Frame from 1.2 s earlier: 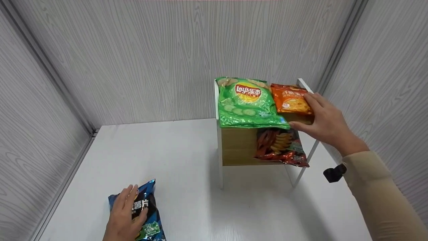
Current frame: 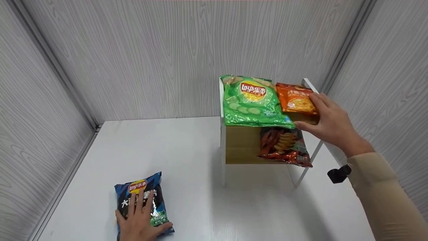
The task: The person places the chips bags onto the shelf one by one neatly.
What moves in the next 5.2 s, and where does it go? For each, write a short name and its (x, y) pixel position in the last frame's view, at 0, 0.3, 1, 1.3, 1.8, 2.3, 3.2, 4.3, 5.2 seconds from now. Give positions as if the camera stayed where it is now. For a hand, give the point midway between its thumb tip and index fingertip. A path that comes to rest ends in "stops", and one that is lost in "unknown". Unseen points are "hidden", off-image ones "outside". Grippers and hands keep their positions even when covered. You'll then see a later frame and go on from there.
blue and black chips bag: (142, 207) (143, 206) (148, 202) (151, 198) (159, 196) (170, 195) (191, 199) (243, 191) (263, 156)
left hand: (159, 204) (160, 209) (155, 206) (155, 201) (160, 199) (166, 197) (187, 204) (232, 199) (253, 164)

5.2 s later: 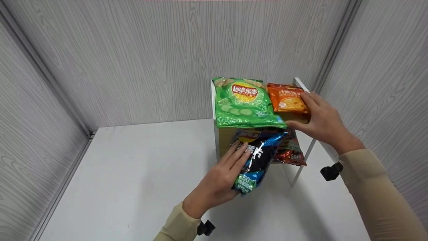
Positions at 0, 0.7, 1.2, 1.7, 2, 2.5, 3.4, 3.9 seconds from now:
blue and black chips bag: (255, 157) (246, 144) (244, 140) (243, 140) (244, 141) (243, 141) (240, 142) (239, 144)
left hand: (246, 165) (244, 143) (238, 134) (246, 136) (252, 140) (250, 140) (248, 148) (224, 154)

